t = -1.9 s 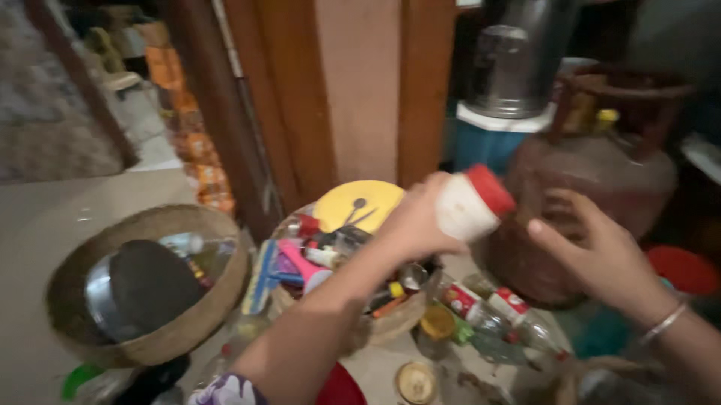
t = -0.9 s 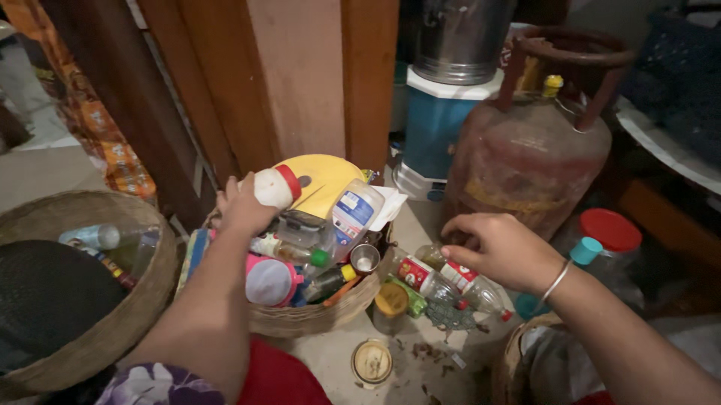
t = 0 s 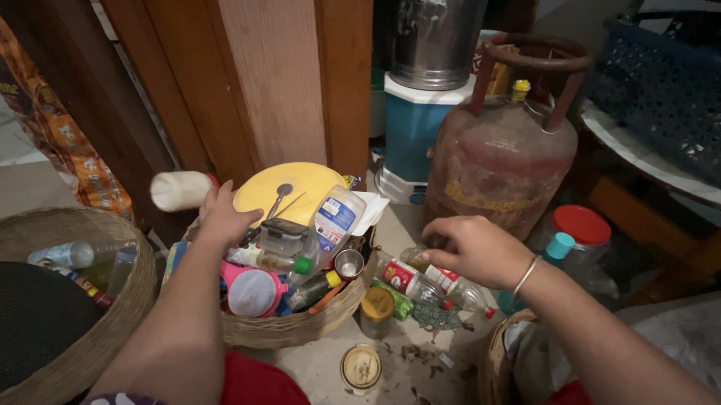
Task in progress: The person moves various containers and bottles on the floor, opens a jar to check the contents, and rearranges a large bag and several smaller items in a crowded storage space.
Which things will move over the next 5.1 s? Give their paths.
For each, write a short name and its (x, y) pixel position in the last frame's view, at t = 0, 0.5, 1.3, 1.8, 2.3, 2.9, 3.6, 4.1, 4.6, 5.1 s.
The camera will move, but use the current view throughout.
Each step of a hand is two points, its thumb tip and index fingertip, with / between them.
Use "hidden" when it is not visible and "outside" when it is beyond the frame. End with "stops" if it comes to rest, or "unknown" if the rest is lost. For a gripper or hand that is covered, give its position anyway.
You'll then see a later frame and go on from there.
large filled white woven sack: (642, 354) (642, 354) (642, 354) (642, 354) (642, 354) outside outside outside outside outside
left hand: (261, 215)/(227, 182) (249, 214)/(206, 190) (321, 182)/(289, 155) (580, 237)/(575, 194) outside outside outside/(712, 226) outside/(688, 235) outside/(680, 261) outside/(719, 283)
right hand: (424, 257)/(428, 241) (421, 260)/(424, 243) (484, 265)/(486, 244) outside outside outside outside outside outside outside

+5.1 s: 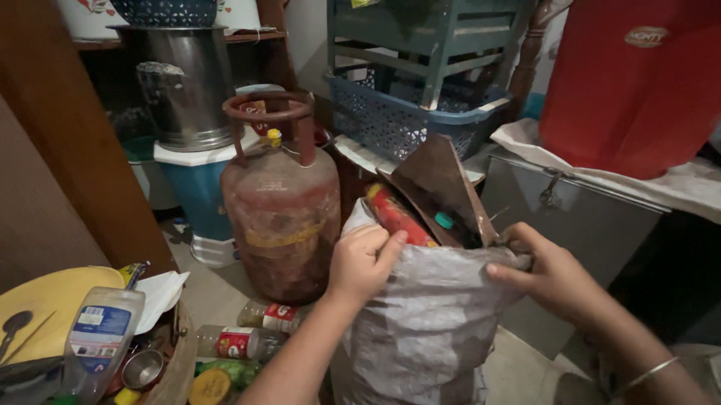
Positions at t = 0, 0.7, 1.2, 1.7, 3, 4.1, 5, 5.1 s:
large filled white woven sack: (419, 315) (404, 320) (486, 296) (621, 300) (576, 314) (543, 295) (535, 295) (536, 298)
left hand: (403, 232)/(379, 252) (337, 235)/(338, 250) (394, 203)/(407, 209) (519, 213)/(524, 212) outside (487, 367)/(461, 336) (523, 357)/(489, 317) (525, 355)/(491, 318)
right hand: (489, 272)/(499, 248) (493, 249)/(507, 265) (657, 191)/(652, 204) outside (647, 236)/(648, 233) (509, 243)/(518, 216) (567, 242)/(584, 245) (569, 230)/(586, 240)

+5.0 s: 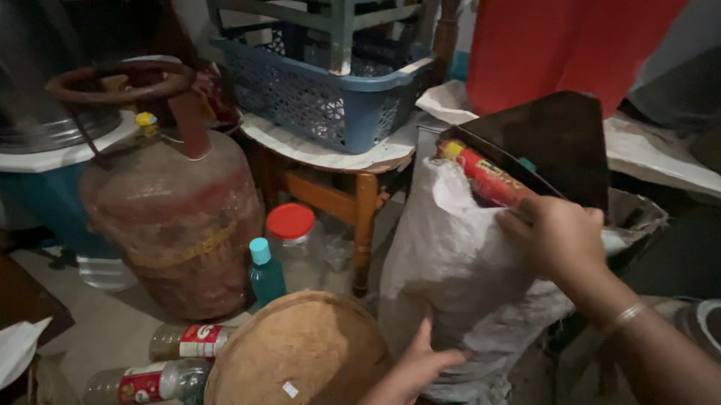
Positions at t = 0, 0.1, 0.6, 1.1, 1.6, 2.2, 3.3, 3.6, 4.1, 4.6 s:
large filled white woven sack: (473, 276) (474, 278) (479, 283) (480, 281) (489, 288) (483, 287) (523, 296) (519, 295) (500, 290) (500, 287)
left hand: (465, 353)/(428, 307) (467, 352)/(430, 309) (474, 375)/(430, 316) (425, 322)/(419, 340) (434, 318)/(422, 321) (440, 321)/(409, 296) (473, 368)/(441, 304) (459, 353)/(426, 301) (471, 359)/(424, 288) (463, 345)/(416, 284)
right hand: (501, 220)/(519, 220) (502, 205)/(521, 214) (502, 221)/(533, 220) (510, 237)/(526, 237) (497, 224)/(512, 213) (488, 234)/(502, 216) (520, 215)/(532, 217) (469, 224)/(482, 224) (478, 216)/(487, 190) (523, 182)/(537, 182)

